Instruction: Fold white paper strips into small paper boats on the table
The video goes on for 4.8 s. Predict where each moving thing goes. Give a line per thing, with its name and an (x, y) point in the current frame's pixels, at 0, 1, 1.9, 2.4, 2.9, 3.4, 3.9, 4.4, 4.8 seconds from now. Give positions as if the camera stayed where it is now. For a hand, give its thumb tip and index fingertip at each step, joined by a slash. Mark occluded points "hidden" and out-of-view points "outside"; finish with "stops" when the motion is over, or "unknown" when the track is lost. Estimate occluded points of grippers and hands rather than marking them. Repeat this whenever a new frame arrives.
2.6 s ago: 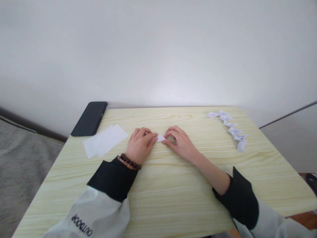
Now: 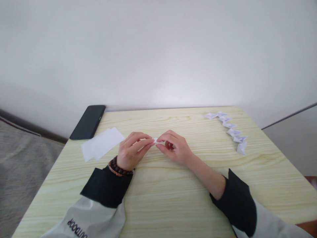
left hand: (152, 143)/(154, 142) (152, 142)/(152, 143) (153, 146)/(155, 146) (153, 145)/(155, 144) (154, 144)/(153, 143) (152, 141)/(152, 138) (150, 138)/(151, 138) (151, 140)/(151, 135) (154, 143)/(152, 143)

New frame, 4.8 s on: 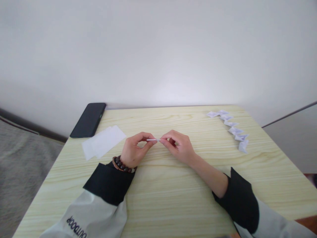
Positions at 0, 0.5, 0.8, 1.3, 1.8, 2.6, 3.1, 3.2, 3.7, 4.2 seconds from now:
left hand: (157, 141)/(155, 141) (156, 138)/(153, 133) (156, 138)/(154, 132) (157, 140)/(156, 142) (155, 138)/(154, 138) (154, 141)/(156, 141) (153, 143)/(157, 143) (154, 142)/(155, 141) (154, 140)/(155, 139) (156, 141)/(157, 136)

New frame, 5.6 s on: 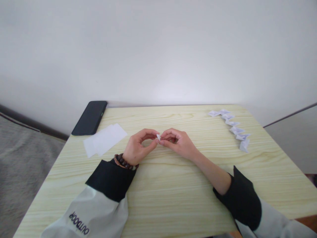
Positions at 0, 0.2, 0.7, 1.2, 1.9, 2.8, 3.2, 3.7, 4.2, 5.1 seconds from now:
right hand: (160, 143)/(161, 139) (160, 144)/(161, 139) (163, 140)/(162, 138) (164, 139)/(163, 141) (163, 141)/(166, 147) (163, 141)/(162, 142) (165, 137)/(165, 140) (163, 140)/(164, 140) (162, 143)/(163, 139) (161, 139)/(161, 138)

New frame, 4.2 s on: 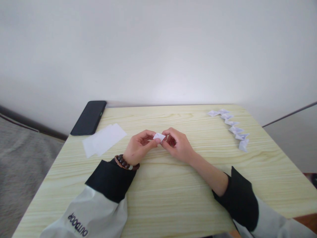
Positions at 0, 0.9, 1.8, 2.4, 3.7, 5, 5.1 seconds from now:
left hand: (161, 141)/(158, 138) (160, 139)/(157, 137) (157, 137)/(157, 137) (158, 140)/(157, 133) (155, 139)/(158, 135) (158, 136)/(157, 134) (158, 136)/(156, 133)
right hand: (161, 143)/(162, 139) (160, 139)/(160, 138) (164, 137)/(162, 139) (168, 134)/(164, 134) (162, 140)/(161, 138) (162, 138)/(163, 137) (162, 137)/(163, 137)

